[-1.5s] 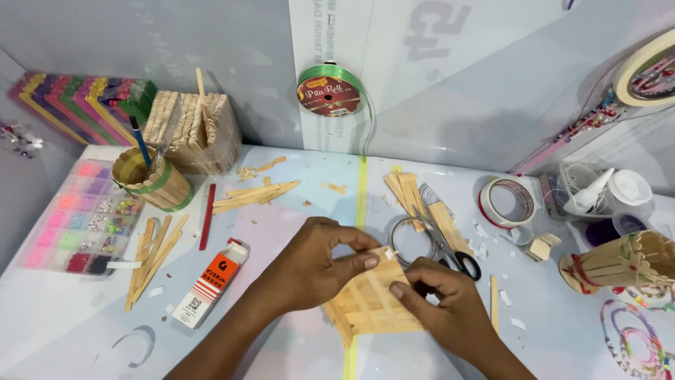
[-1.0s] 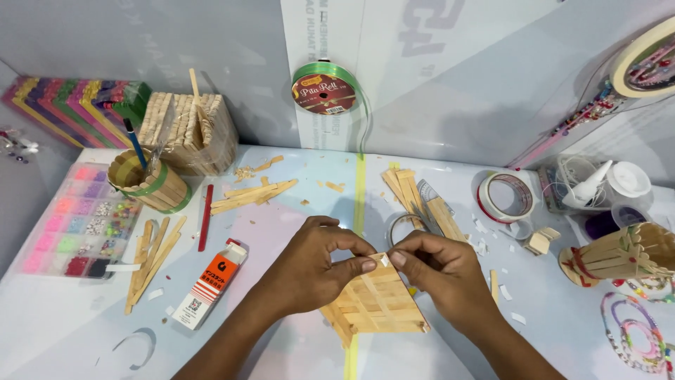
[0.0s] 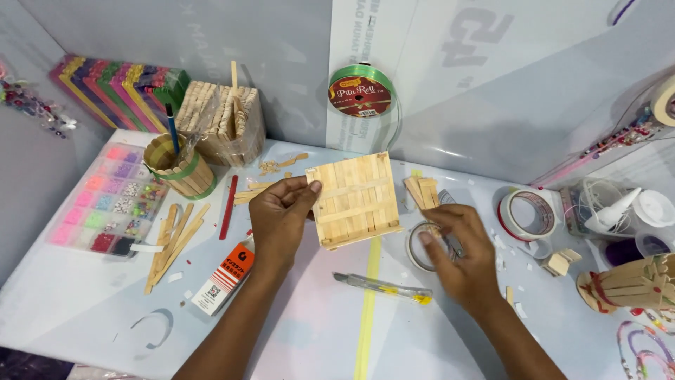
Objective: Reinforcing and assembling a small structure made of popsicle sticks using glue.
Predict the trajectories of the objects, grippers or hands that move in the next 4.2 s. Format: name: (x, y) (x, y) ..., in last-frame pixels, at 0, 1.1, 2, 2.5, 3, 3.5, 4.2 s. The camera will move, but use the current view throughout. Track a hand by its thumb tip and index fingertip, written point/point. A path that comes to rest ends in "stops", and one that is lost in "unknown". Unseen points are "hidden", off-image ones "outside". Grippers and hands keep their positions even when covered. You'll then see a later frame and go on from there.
popsicle stick structure with red edges: (354, 201) (366, 208) (391, 199) (387, 199) (389, 198) (389, 193) (394, 193)
left hand: (317, 184)/(314, 180) (334, 196)/(330, 193) (364, 225)/(361, 220) (360, 222)/(358, 219) (359, 221)/(355, 217) (349, 215)/(348, 209) (350, 209)/(350, 203)
right hand: (423, 234)/(424, 213) (381, 245)/(378, 245) (385, 241)/(384, 238) (385, 238)/(383, 235) (389, 237)/(386, 229) (432, 232)/(428, 223) (429, 231)/(430, 231)

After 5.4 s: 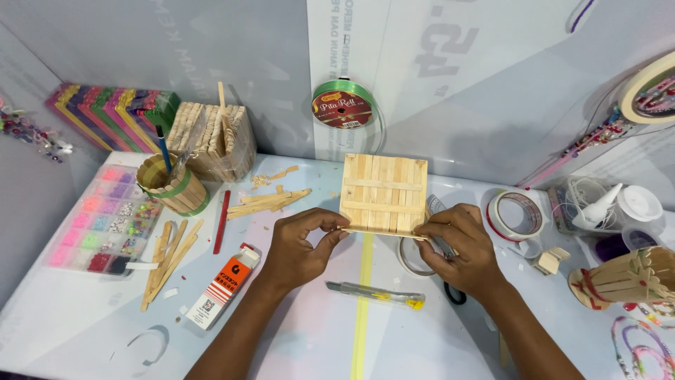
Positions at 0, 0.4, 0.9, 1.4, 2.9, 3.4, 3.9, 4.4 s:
popsicle stick structure with red edges: (384, 195) (386, 194) (355, 231) (371, 245) (323, 277) (317, 283) (330, 292) (340, 285)
clear and yellow utility knife: (377, 294) (377, 294) (377, 294) (377, 294) (361, 287) (407, 246) (363, 254) (374, 296)
left hand: (342, 231)/(348, 225) (343, 233)/(350, 223) (336, 216)/(341, 207) (356, 239)/(353, 241) (318, 215)/(340, 221) (318, 218)/(339, 230) (321, 241)/(343, 246) (325, 243)/(344, 243)
right hand: (418, 235)/(416, 233) (420, 234)/(420, 231) (397, 262)/(394, 255) (412, 227)/(403, 218) (359, 291)/(358, 287) (400, 243)/(389, 235) (365, 258)/(363, 260) (356, 261)/(357, 270)

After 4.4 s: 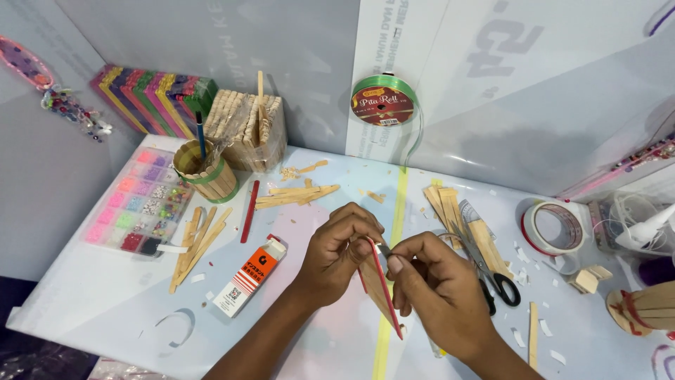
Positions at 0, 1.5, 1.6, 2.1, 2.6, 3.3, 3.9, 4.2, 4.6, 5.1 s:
popsicle stick structure with red edges: (379, 286) (388, 290) (388, 290) (386, 291) (389, 296) (391, 301) (390, 301) (392, 296) (391, 294) (395, 299)
clear and yellow utility knife: (413, 301) (421, 338) (422, 338) (427, 355) (429, 357) (431, 363) (422, 342) (424, 340) (423, 338) (423, 334)
left hand: (367, 242)/(382, 243) (378, 246)/(389, 250) stops
right hand: (393, 263)/(393, 272) (395, 264)/(402, 275) (395, 263)/(402, 277) (399, 270)/(403, 281) stops

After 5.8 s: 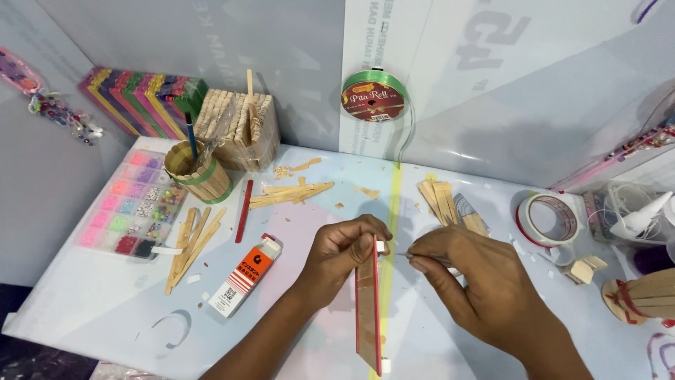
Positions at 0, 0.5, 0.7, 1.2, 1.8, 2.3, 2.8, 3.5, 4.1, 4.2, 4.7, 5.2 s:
popsicle stick structure with red edges: (368, 307) (372, 309) (373, 308) (372, 308) (372, 307) (375, 306) (376, 305) (387, 302) (390, 301) (390, 300) (391, 299) (396, 296)
clear and yellow utility knife: (432, 258) (530, 270) (530, 269) (530, 269) (528, 271) (526, 271) (523, 274) hidden hidden hidden hidden hidden
left hand: (371, 235)/(382, 254) (378, 240)/(393, 249) (379, 240)/(393, 250) (380, 240)/(394, 249) (380, 238)/(393, 249) (380, 237)/(392, 253) (378, 236)/(395, 245) (379, 235)/(393, 242) (379, 236)/(389, 248) (380, 236)/(390, 246) stops
right hand: (418, 262)/(417, 256) (409, 261)/(403, 252) (409, 260)/(395, 255) (419, 257)/(394, 252) (407, 258)/(394, 251) (406, 256)/(395, 247) (406, 258)/(394, 244) (403, 255)/(394, 245) (410, 248)/(400, 244) (410, 247)/(401, 243) (405, 259)/(397, 243) (406, 251)/(397, 244)

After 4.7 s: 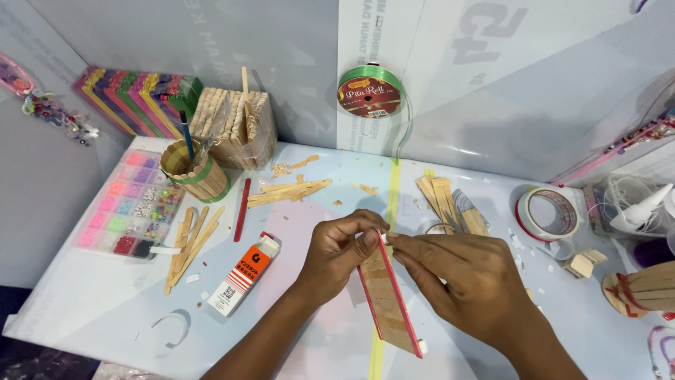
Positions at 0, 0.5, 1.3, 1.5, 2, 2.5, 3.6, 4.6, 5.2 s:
popsicle stick structure with red edges: (389, 297) (394, 293) (392, 296) (380, 295) (349, 261) (351, 251) (351, 220) (354, 205) (349, 204)
clear and yellow utility knife: hidden hidden (394, 232) (457, 255) (434, 227) (419, 266) (416, 255) (443, 263) (429, 264)
left hand: (377, 232)/(387, 243) (379, 233)/(389, 240) (379, 234)/(387, 237) (377, 234)/(380, 232) (327, 201)/(340, 206) (327, 193)/(336, 200) (354, 216)/(369, 230) (360, 223)/(379, 249) (362, 227)/(381, 246)
right hand: (403, 256)/(395, 241) (404, 248)/(395, 241) (412, 239)/(402, 234) (422, 233)/(413, 219) (427, 229)/(413, 225) (384, 301)/(377, 273) (376, 242)/(391, 249) (407, 255)/(388, 246) (405, 254)/(389, 248)

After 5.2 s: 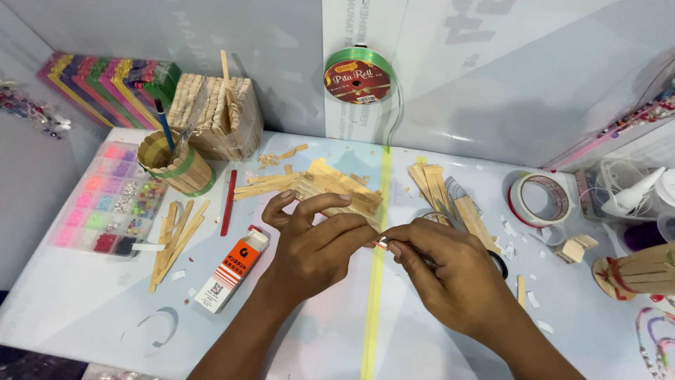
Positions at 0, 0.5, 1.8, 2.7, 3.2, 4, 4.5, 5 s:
left hand: (351, 220)/(372, 239) (345, 221)/(372, 240) (343, 225)/(369, 243) (344, 227)/(370, 243) (340, 228)/(371, 241) (348, 232)/(374, 241) (350, 230)/(374, 244) (340, 229)/(370, 242)

